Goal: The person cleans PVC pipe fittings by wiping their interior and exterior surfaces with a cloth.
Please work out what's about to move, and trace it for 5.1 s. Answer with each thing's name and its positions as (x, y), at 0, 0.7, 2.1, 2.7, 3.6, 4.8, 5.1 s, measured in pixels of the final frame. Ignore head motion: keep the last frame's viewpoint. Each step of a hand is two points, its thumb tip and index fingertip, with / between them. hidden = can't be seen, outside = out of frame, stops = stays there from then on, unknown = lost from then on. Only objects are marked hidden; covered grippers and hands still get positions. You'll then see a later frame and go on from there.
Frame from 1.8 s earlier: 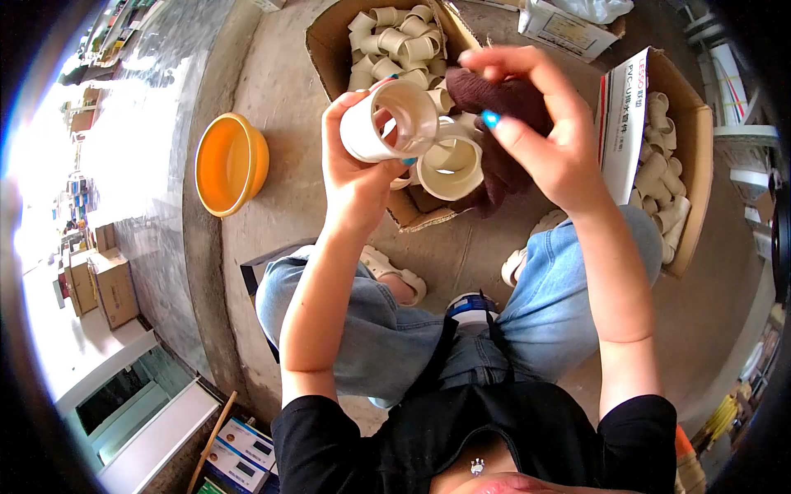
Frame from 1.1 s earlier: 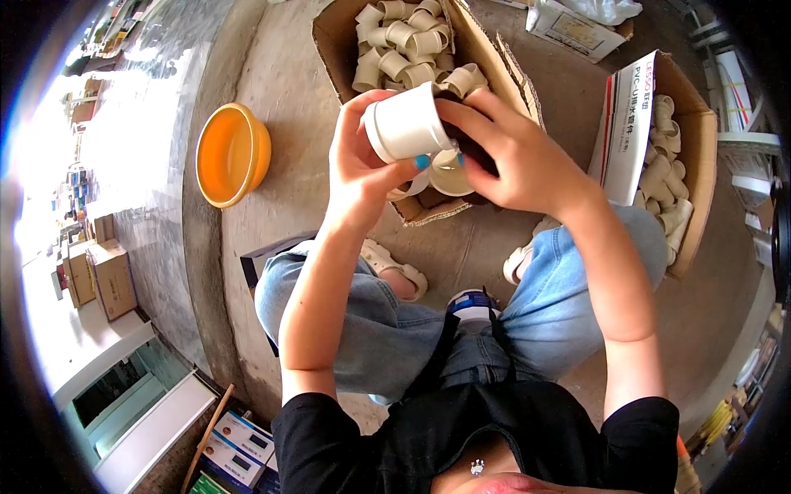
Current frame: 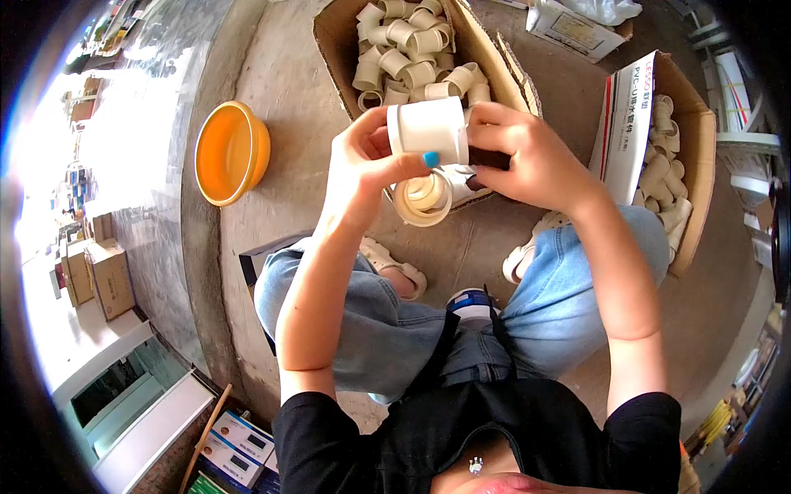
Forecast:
white PVC pipe coupling: (428, 132) (448, 130) (446, 154) (452, 157) (442, 155) (447, 179) (443, 163)
dark brown cloth: (488, 159) (509, 189) (494, 206) (523, 231) (498, 237) (501, 255) (483, 230)
left hand: (428, 156)/(417, 117) (436, 155)/(424, 92) (450, 186)/(428, 123) (433, 176)/(435, 112) (451, 191)/(435, 123) (434, 189)/(445, 143) (453, 221)/(430, 103)
right hand: (480, 169)/(452, 142) (476, 162)/(457, 136) (469, 205)/(447, 177) (486, 162)/(446, 151) (473, 195)/(442, 164) (465, 205)/(441, 188) (454, 210)/(439, 181)

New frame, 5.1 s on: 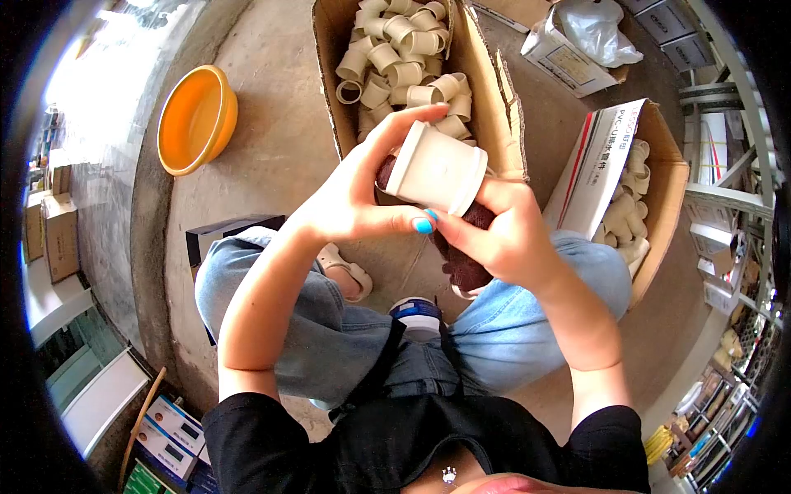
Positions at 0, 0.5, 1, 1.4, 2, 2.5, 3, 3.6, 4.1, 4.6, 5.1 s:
white PVC pipe coupling: (436, 169) (428, 182) (439, 187) (435, 176) (448, 165) (442, 177) (445, 178) (444, 169) (461, 161) (445, 182) (441, 180)
dark brown cloth: (466, 247) (469, 269) (479, 266) (469, 222) (474, 236) (467, 277) (488, 265) (464, 251) (472, 235) (475, 278) (478, 257)
left hand: (441, 234)/(432, 102) (431, 225)/(438, 149) (436, 221)/(446, 147) (449, 224)/(439, 142) (441, 229)/(426, 85) (440, 228)/(435, 131) (432, 201)/(441, 129) (441, 202)/(431, 127) (438, 207)/(441, 100) (431, 217)/(443, 136) (431, 221)/(429, 131)
right hand: (438, 221)/(427, 187) (445, 231)/(429, 207) (477, 240)/(439, 206) (458, 226)/(444, 210) (453, 212)/(444, 185) (458, 229)/(439, 202) (470, 211)/(442, 178) (453, 226)/(437, 199) (459, 209)/(453, 183) (463, 227)/(444, 199) (483, 243)/(449, 214)

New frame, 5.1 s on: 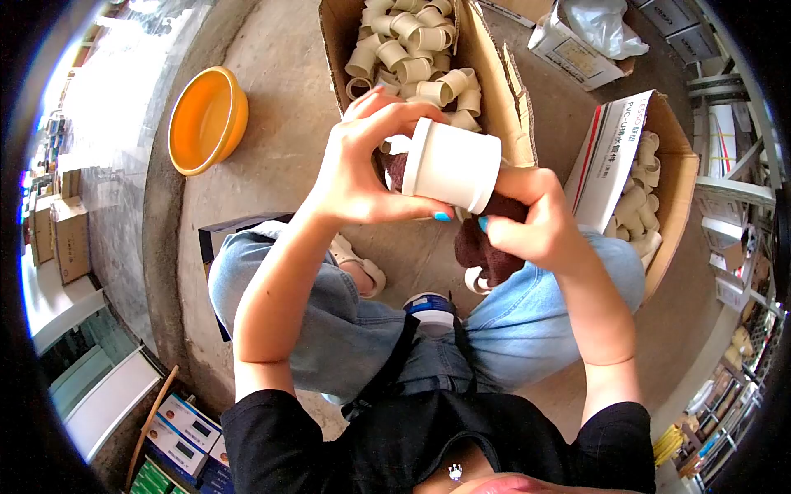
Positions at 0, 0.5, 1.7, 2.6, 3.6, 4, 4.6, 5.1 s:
white PVC pipe coupling: (451, 165) (452, 157) (449, 164) (400, 141) (468, 173) (428, 124) (442, 174) (486, 203)
dark brown cloth: (489, 241) (471, 236) (507, 253) (516, 144) (499, 127) (539, 124) (467, 164) (532, 232)
left hand: (442, 207)/(438, 119) (447, 197)/(435, 115) (437, 189)/(450, 132) (416, 182)/(407, 92) (446, 222)/(447, 120) (416, 137)/(417, 109) (480, 176)/(441, 128) (508, 245)/(475, 168)
right hand: (494, 227)/(459, 199) (479, 212)/(452, 190) (498, 177)/(457, 149) (488, 168)/(501, 101) (469, 209)/(483, 136) (540, 154)/(592, 68) (462, 194)/(475, 128) (494, 146)/(485, 159)

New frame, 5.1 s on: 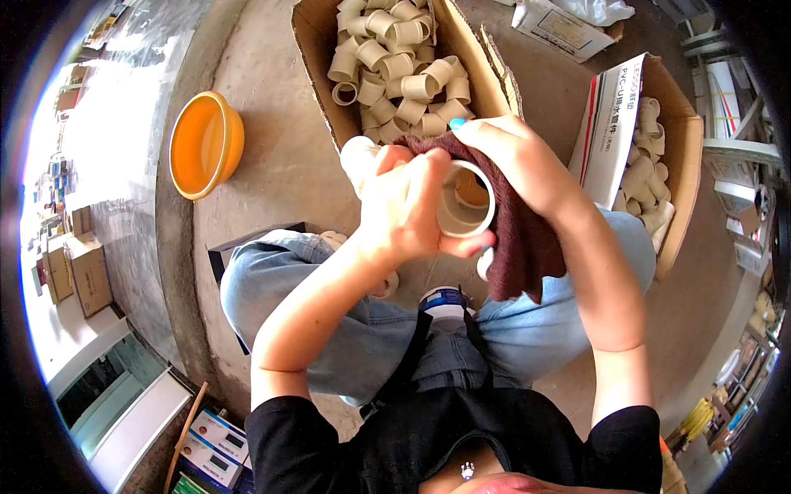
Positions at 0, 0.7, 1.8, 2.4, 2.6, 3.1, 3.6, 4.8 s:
white PVC pipe coupling: (462, 198) (442, 168) (415, 136) (413, 146) (415, 134) (454, 156) (422, 145) (412, 140)
dark brown cloth: (515, 222) (476, 209) (420, 118) (413, 116) (435, 121) (501, 194) (451, 192) (434, 129)
left hand: (492, 239)/(446, 163) (477, 196)/(425, 142) (428, 159)/(430, 152) (420, 145)/(433, 145) (439, 167)/(442, 150) (435, 196)/(450, 178) (442, 177)/(451, 173) (424, 161)/(436, 165)
right hand: (462, 136)/(457, 151) (463, 137)/(457, 129) (438, 133)/(434, 101) (423, 155)/(430, 107) (453, 124)/(447, 106) (472, 116)/(469, 117) (440, 135)/(443, 133) (438, 143)/(446, 110)

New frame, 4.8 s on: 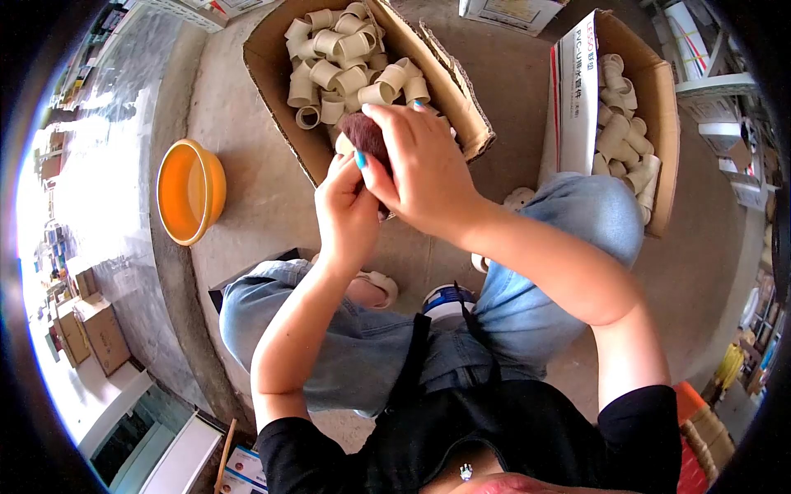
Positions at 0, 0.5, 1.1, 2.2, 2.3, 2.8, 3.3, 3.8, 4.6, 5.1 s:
white PVC pipe coupling: (351, 151) (388, 155) hidden (396, 167) (398, 171) (376, 150) (369, 150) (358, 150) (372, 156) (350, 140)
dark brown cloth: (366, 136) (447, 191) (341, 141) (445, 196) (459, 196) (410, 177) (402, 181) (367, 133) (422, 180) (361, 127)
left hand: (369, 168)/(382, 169) (381, 198)/(396, 171) (369, 162)/(378, 163) (406, 210)/(415, 189) (405, 211)/(416, 193) (379, 182)/(379, 162) (378, 181)/(380, 166) (371, 167)/(375, 159) (367, 187)/(375, 154) (370, 153)/(372, 143)
right hand: (373, 148)/(374, 115) (388, 123)/(395, 125) (364, 174)/(351, 130) (393, 129)/(392, 147) (395, 123)/(393, 151) (396, 111)/(396, 117) (383, 124)/(383, 136) (370, 146)/(383, 125) (380, 117)/(382, 128) (368, 147)/(375, 108)

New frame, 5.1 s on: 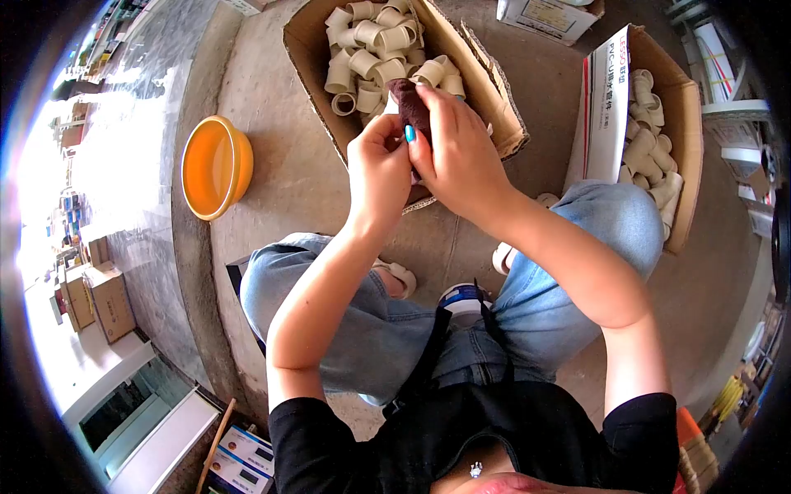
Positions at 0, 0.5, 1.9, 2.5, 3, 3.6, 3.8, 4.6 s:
white PVC pipe coupling: (398, 121) (449, 142) (416, 104) (402, 97) (387, 112) (384, 127) (389, 126) (397, 130)
dark brown cloth: (412, 109) (499, 163) (456, 159) (438, 158) (446, 128) (424, 153) (425, 150) (456, 160)
left hand: (415, 136)/(418, 127) (434, 176)/(446, 164) (396, 115)/(366, 69) (380, 109)/(383, 87) (325, 93)/(379, 86) (326, 84)/(394, 98) (345, 82)/(397, 97) (408, 147)/(370, 98)
right hand: (416, 129)/(426, 92) (445, 85)/(430, 107) (442, 77)/(410, 93) (436, 70)/(423, 87) (441, 89)/(418, 79) (429, 141)/(411, 128) (426, 148)/(412, 128) (446, 90)/(418, 98)

